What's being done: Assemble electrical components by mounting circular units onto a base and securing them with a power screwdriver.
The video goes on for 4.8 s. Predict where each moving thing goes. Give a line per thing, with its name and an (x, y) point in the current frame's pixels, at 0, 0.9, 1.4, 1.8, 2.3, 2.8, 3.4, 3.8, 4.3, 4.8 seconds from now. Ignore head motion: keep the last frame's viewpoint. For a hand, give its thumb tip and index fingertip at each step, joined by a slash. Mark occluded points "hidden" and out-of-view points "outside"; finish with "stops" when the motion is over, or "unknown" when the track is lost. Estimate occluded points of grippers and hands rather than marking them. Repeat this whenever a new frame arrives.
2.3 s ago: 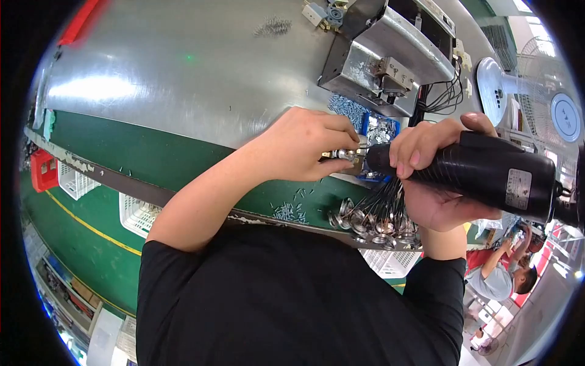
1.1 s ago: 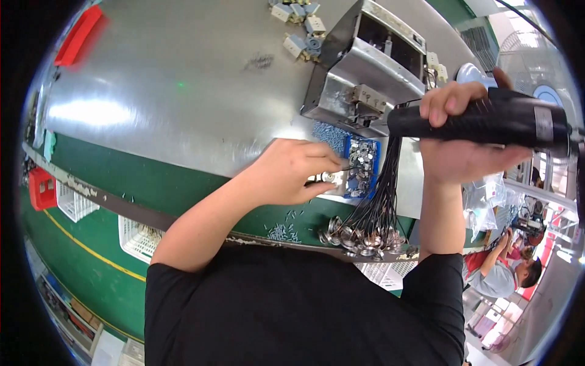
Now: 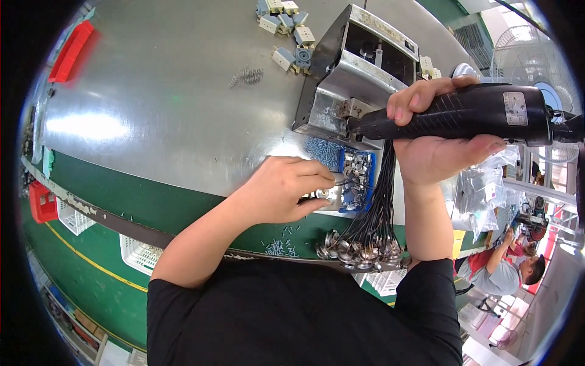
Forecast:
black electric screwdriver: (462, 113) (406, 205) (395, 218) (378, 224) (436, 150) (418, 110) stops
thermostat block with round metal cap: (321, 193) (323, 193) (321, 192) (319, 194) (326, 195) (322, 203) (329, 206) (364, 220) (440, 77) hidden
left hand: (321, 202)/(326, 188) (323, 201)/(325, 187) (328, 201)/(329, 185) (325, 202)/(327, 185) (325, 202)/(334, 186) (323, 210)/(325, 199) (332, 212)/(336, 200) (345, 233)/(347, 211) (360, 250)/(364, 232) (376, 248)/(394, 225)
right hand: (514, 171)/(446, 61) (448, 273)/(418, 119) (433, 289)/(387, 171) (399, 271)/(375, 182) (467, 186)/(420, 84) (405, 166)/(393, 154) (340, 214)/(342, 192) (368, 214)/(376, 198) (440, 66)/(450, 76) (384, 176)/(390, 181)

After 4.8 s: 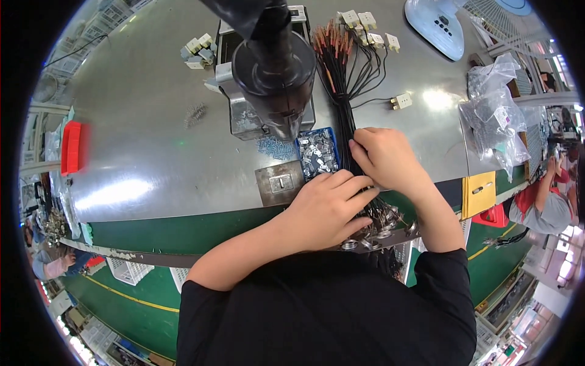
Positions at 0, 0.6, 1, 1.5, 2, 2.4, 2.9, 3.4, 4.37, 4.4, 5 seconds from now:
round metal disc unit with black lead: hidden hidden (350, 214) (350, 213) (350, 213) (337, 211) (255, 228) (255, 207) (269, 210) (269, 210) (273, 200)
left hand: (364, 223)/(376, 194) (346, 207)/(344, 204) (336, 214)/(328, 211) (345, 214)/(351, 198) (336, 214)/(340, 204) (335, 224)/(336, 198) (241, 228)/(262, 222) (243, 196)/(262, 200) (272, 233)/(277, 201) (275, 236)/(276, 202) (283, 204)/(268, 187)
right hand: (353, 145)/(364, 147) (356, 140)/(359, 155) (368, 151)/(371, 161) (361, 179)/(365, 164) (370, 169)/(369, 146) (363, 151)/(365, 144) (284, 206)/(285, 195) (290, 201)/(280, 194) (291, 207)/(290, 197) (290, 208)/(290, 199) (288, 192)/(290, 187)

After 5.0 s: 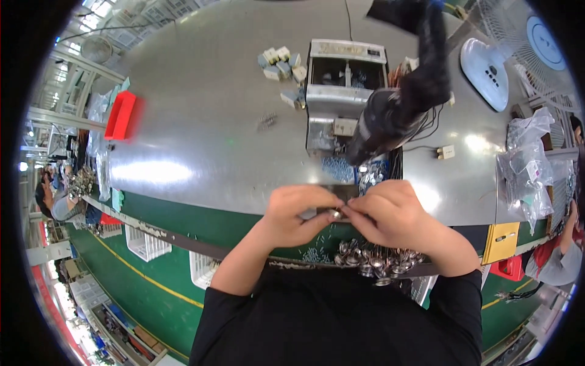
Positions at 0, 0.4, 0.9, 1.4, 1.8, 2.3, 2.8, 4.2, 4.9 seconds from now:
round metal disc unit with black lead: (335, 214) (331, 193) (340, 216) (334, 196) (348, 207) (341, 200) (340, 197) (340, 225) (387, 221)
grey and cream thermostat base: hidden hidden hidden hidden hidden hidden (259, 76) (264, 81) (253, 161)
left hand: (340, 219)/(333, 202) (321, 190)/(325, 187) (330, 196)/(350, 211) (342, 197)/(339, 184) (350, 210)/(357, 212) (341, 201)/(352, 205) (344, 211)/(352, 203) (266, 86)/(264, 75) (271, 165)/(259, 140)
right hand: (349, 209)/(354, 205) (351, 211)/(340, 190) (366, 217)/(355, 207) (358, 213)/(344, 190) (369, 205)/(347, 191) (364, 215)/(342, 188) (369, 195)/(351, 180) (373, 191)/(369, 180) (385, 178)/(386, 176)

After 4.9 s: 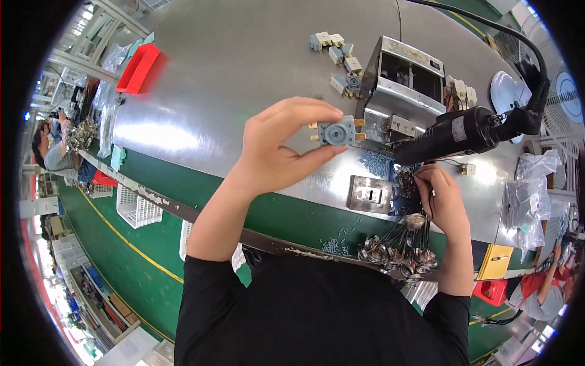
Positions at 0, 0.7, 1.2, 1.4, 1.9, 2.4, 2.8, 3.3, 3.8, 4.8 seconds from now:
round metal disc unit with black lead: (415, 221) (432, 234) (422, 232) (422, 231) (408, 230) (393, 228) (410, 214) (397, 199) (382, 192) (372, 197)
grey and cream thermostat base: (336, 134) (373, 188) (373, 193) (373, 195) (373, 195) (373, 195) (373, 195) (373, 195) (373, 195) (366, 197)
small coil spring: hidden hidden hidden hidden (308, 106) (340, 152) (367, 184) (370, 194) hidden hidden
left hand: (333, 144)/(337, 115) (368, 201)/(380, 180) (369, 206)/(377, 192) (369, 196)/(375, 183) (308, 114)/(308, 108) (338, 152)/(344, 147) (366, 187)/(371, 179) (372, 206)/(373, 192) (373, 206)/(375, 184) (371, 206)/(376, 190)
right hand: (419, 181)/(422, 179) (427, 194)/(431, 193) (422, 194)/(424, 191) (422, 193)/(423, 190) (415, 210)/(404, 197) (411, 230)/(406, 225) (420, 219)/(414, 212) (410, 205)/(406, 197) (400, 200)/(395, 191) (398, 208)/(385, 195)

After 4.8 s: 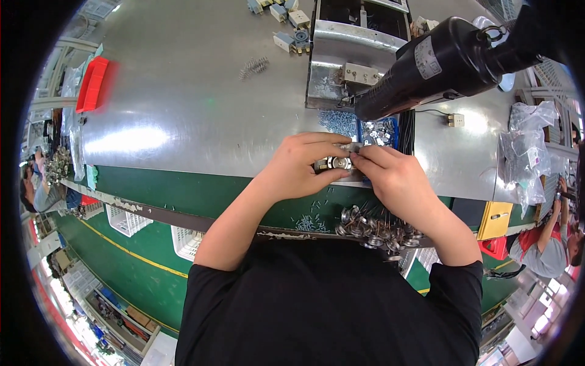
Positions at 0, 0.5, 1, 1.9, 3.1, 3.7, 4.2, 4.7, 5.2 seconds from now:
black electric screwdriver: (428, 69) (428, 69) (428, 69) (428, 69) (444, 40) (444, 38) (445, 46) (438, 151) (432, 164)
right hand: (374, 173)/(355, 160) (377, 156)/(362, 149) (371, 149)/(359, 138) (358, 157)/(354, 142) (528, 70)/outside (529, 97)/outside (529, 104)/outside (501, 232)/(416, 56) (479, 248)/(410, 95)

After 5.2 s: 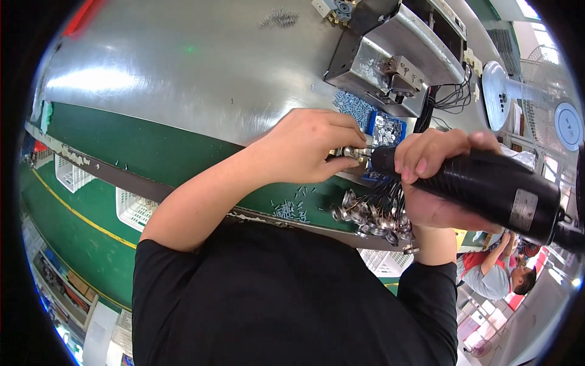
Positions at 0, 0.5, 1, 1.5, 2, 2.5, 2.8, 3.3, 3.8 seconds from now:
black electric screwdriver: (475, 185) (465, 198) (480, 172) (464, 172) (494, 180) (496, 172) (495, 172) (498, 166) (493, 164)
left hand: (348, 163)/(358, 146) (346, 162)/(357, 145) (346, 162)/(358, 146) (346, 163)/(361, 143) (356, 174)/(366, 147) (355, 162)/(347, 157) (351, 137)/(346, 134) (347, 153)/(349, 143) (346, 146)/(364, 118)
right hand: (494, 262)/(483, 121) (423, 238)/(456, 161) (509, 231)/(482, 110) (486, 226)/(464, 117) (527, 252)/(518, 110) (540, 242)/(524, 91) (544, 244)/(533, 96) (550, 234)/(541, 95) (546, 240)/(529, 79)

